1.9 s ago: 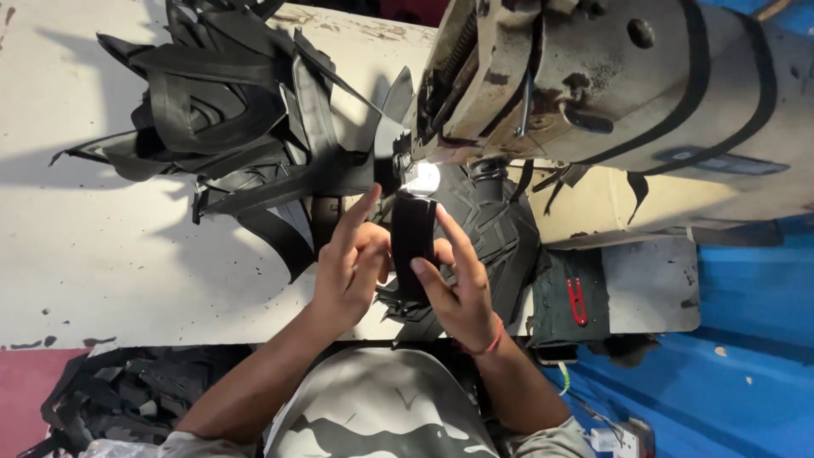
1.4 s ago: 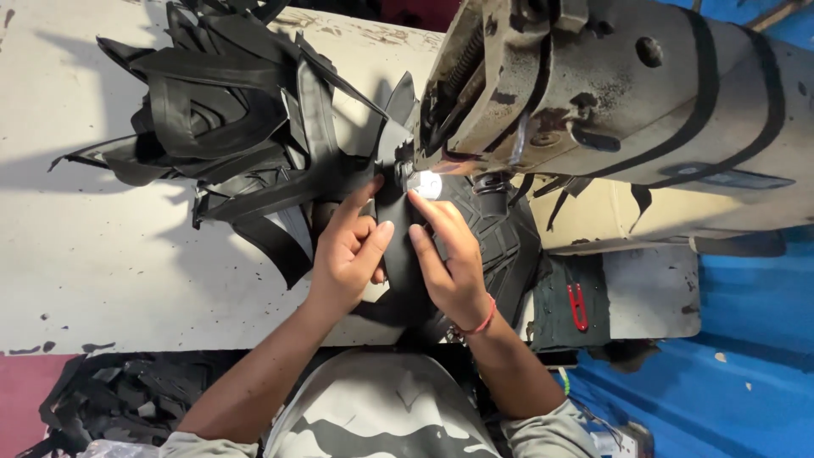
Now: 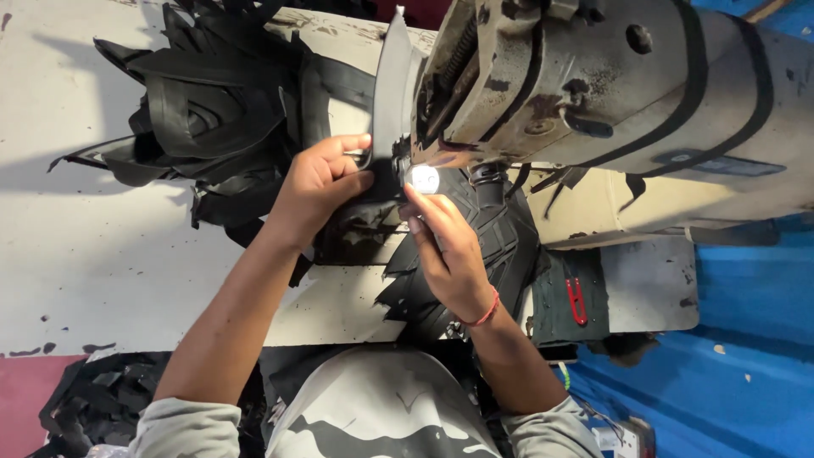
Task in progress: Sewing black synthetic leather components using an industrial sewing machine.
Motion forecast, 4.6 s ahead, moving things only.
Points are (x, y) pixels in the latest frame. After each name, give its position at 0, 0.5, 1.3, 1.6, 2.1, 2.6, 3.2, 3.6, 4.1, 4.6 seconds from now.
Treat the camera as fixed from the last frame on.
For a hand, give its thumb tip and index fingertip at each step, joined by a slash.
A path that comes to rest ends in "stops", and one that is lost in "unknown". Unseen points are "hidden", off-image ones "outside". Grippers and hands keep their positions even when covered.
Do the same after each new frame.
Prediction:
black V-shaped synthetic leather piece: (385, 178) (375, 176) (368, 136) (355, 150) (327, 170) (327, 170) (327, 170) (327, 170) hidden hidden
black V-shaped synthetic leather piece: hidden hidden hidden (440, 219) (437, 241) (403, 273) (395, 252) (387, 216) (386, 166) (375, 164)
left hand: (367, 179)/(371, 144) (384, 214)/(368, 189) (389, 241)/(376, 198) (382, 212)/(375, 169) (406, 236)/(394, 187) (388, 213)/(371, 158) (380, 266)/(376, 207) (376, 223)/(377, 165) (372, 172)/(382, 145) (383, 208)/(371, 189)
right hand: (411, 223)/(405, 184) (409, 231)/(413, 188) (441, 184)/(446, 167) (438, 208)/(440, 176) (416, 273)/(436, 246) (410, 229)/(409, 188) (412, 223)/(407, 188) (409, 225)/(407, 188) stops

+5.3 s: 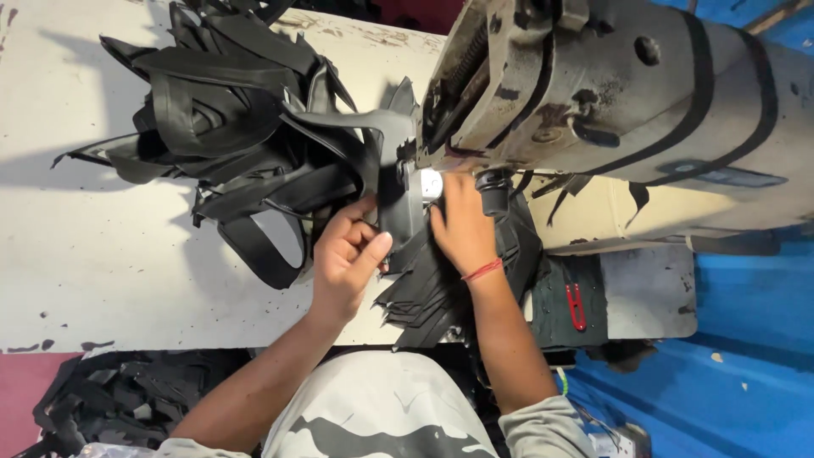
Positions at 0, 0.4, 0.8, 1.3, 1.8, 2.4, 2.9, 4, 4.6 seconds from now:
black V-shaped synthetic leather piece: (388, 130) (350, 106) (350, 106) (350, 106) (350, 106) hidden hidden hidden hidden
black V-shaped synthetic leather piece: (432, 229) (448, 232) (412, 264) (403, 254) (400, 239) (394, 177) (378, 182) (367, 151) (348, 136)
black V-shaped synthetic leather piece: hidden hidden hidden hidden hidden hidden hidden (439, 227) (412, 250)
left hand: (384, 238)/(377, 202) (377, 212)/(369, 177) (392, 235)/(372, 182) (390, 220)/(365, 168) (383, 250)/(384, 194) (374, 180)/(378, 143) (387, 219)/(370, 203) (385, 225)/(376, 186) (397, 234)/(372, 177)
right hand: (438, 202)/(444, 174) (457, 226)/(473, 204) (423, 250)/(425, 214) (415, 228)/(411, 193) (417, 224)/(413, 192) (412, 232)/(414, 192) (409, 233)/(412, 194) (451, 234)/(457, 201) (415, 259)/(426, 232)

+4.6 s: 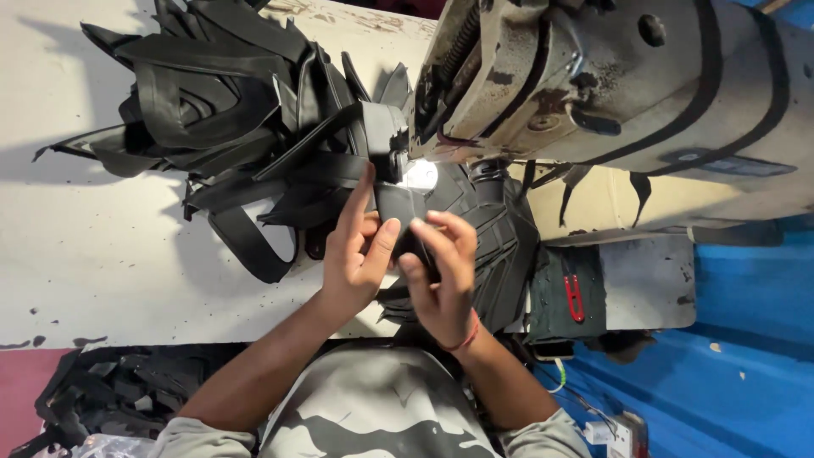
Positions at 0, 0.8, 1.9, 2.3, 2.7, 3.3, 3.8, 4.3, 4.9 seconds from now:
black V-shaped synthetic leather piece: (407, 242) (394, 248) (380, 166) (371, 177) (375, 151) (382, 117) (348, 78) stops
black V-shaped synthetic leather piece: hidden hidden hidden hidden hidden hidden (409, 245) (423, 224) (428, 221)
left hand: (390, 226)/(364, 167) (380, 232)/(370, 215) (362, 172)/(368, 142) (377, 211)/(358, 188) (383, 257)/(369, 219) (378, 215)/(369, 181) (363, 223)/(363, 204) (420, 263)/(422, 250) (414, 251)/(416, 236)
right hand: (409, 252)/(420, 224) (406, 220)/(405, 183) (403, 222)/(401, 185) (403, 225)/(406, 186) (402, 225)/(405, 187) (408, 221)/(407, 187) (421, 229)/(423, 211) (437, 200)/(444, 169) (410, 207)/(415, 172)

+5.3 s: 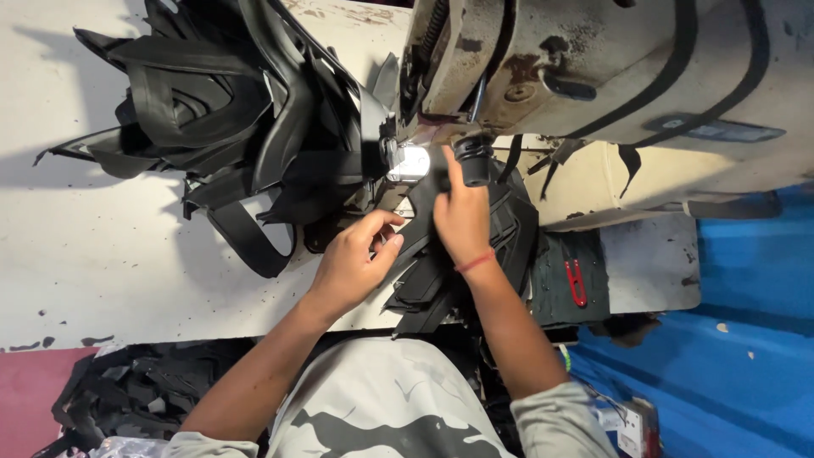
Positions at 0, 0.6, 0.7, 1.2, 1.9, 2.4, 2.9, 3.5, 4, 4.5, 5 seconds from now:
black V-shaped synthetic leather piece: (426, 210) (430, 212) (431, 211) (393, 249) (379, 259) (374, 222) (371, 162) (356, 159) (365, 133) (352, 107) (327, 104)
black V-shaped synthetic leather piece: hidden hidden hidden hidden hidden hidden hidden hidden hidden (459, 210) (413, 216)
left hand: (399, 239)/(400, 223) (422, 251)/(422, 226) (422, 253)/(422, 225) (388, 223)/(374, 170) (374, 199)/(362, 191) (365, 236)/(365, 186) (360, 171)/(364, 131) (365, 195)/(343, 170) (382, 261)/(364, 217) (370, 200)/(362, 157) (394, 229)/(389, 191)
right hand: (447, 194)/(446, 149) (433, 212)/(432, 167) (438, 212)/(433, 167) (417, 249)/(417, 221) (397, 213)/(393, 174) (395, 210)/(391, 174) (397, 208)/(391, 170) (392, 216)/(392, 175) (398, 209)/(392, 175) (472, 167)/(490, 157) (420, 231)/(435, 207)

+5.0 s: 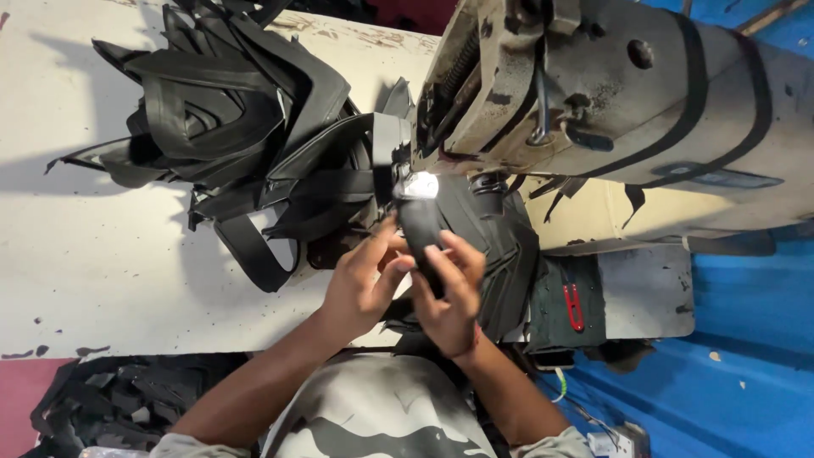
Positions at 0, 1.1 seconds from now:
black V-shaped synthetic leather piece: (424, 242) (395, 265)
left hand: (404, 254)/(401, 217) (379, 274)/(375, 232)
right hand: (428, 256)/(445, 234) (408, 234)/(406, 199)

